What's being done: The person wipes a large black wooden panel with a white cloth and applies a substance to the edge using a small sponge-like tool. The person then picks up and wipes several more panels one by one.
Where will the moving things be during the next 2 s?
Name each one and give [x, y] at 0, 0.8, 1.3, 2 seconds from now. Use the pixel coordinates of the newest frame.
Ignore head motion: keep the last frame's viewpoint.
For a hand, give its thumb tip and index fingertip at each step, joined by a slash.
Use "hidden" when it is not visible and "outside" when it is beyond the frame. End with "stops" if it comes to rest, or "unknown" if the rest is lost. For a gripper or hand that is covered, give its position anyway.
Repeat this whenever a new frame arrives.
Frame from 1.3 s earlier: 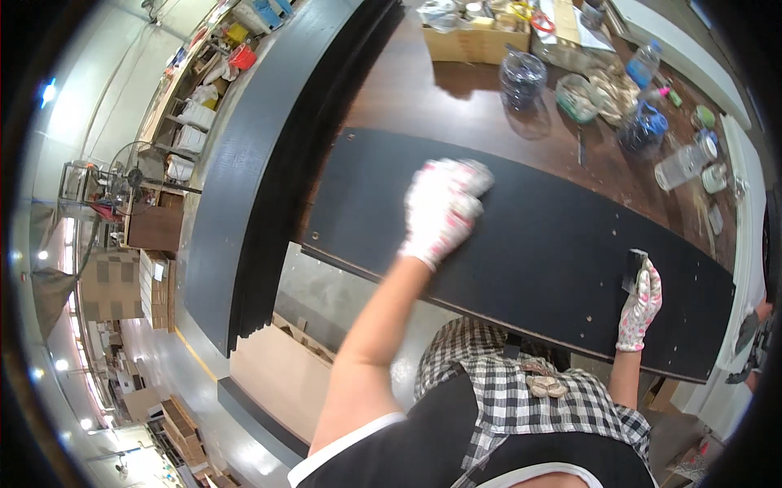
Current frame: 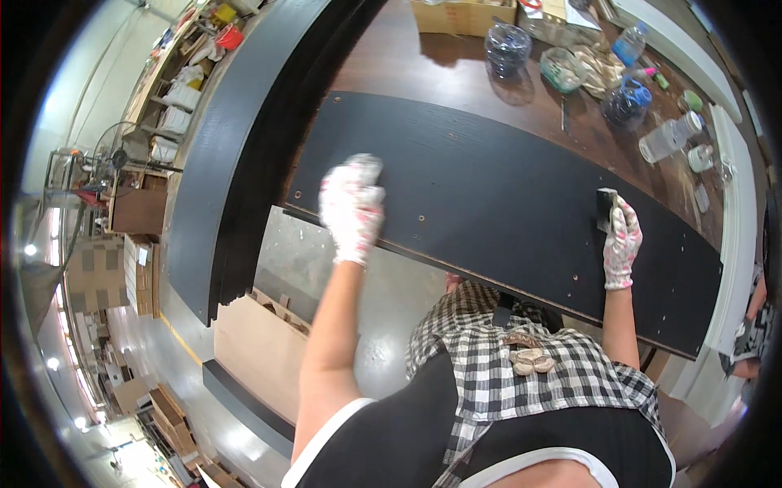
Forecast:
large black wooden panel: [507, 205] [507, 205] [526, 221] [570, 124]
crumpled white cloth: [359, 178] [525, 274] [511, 282] [569, 31]
small dark sponge block: [605, 210] [574, 145] [649, 171] [704, 353]
left hand: [372, 191]/[375, 173] [518, 308]/[545, 279] [499, 300]/[526, 290] [590, 53]/[585, 39]
right hand: [616, 208]/[614, 195] [580, 142]/[574, 125] [661, 179]/[651, 151] [709, 367]/[717, 349]

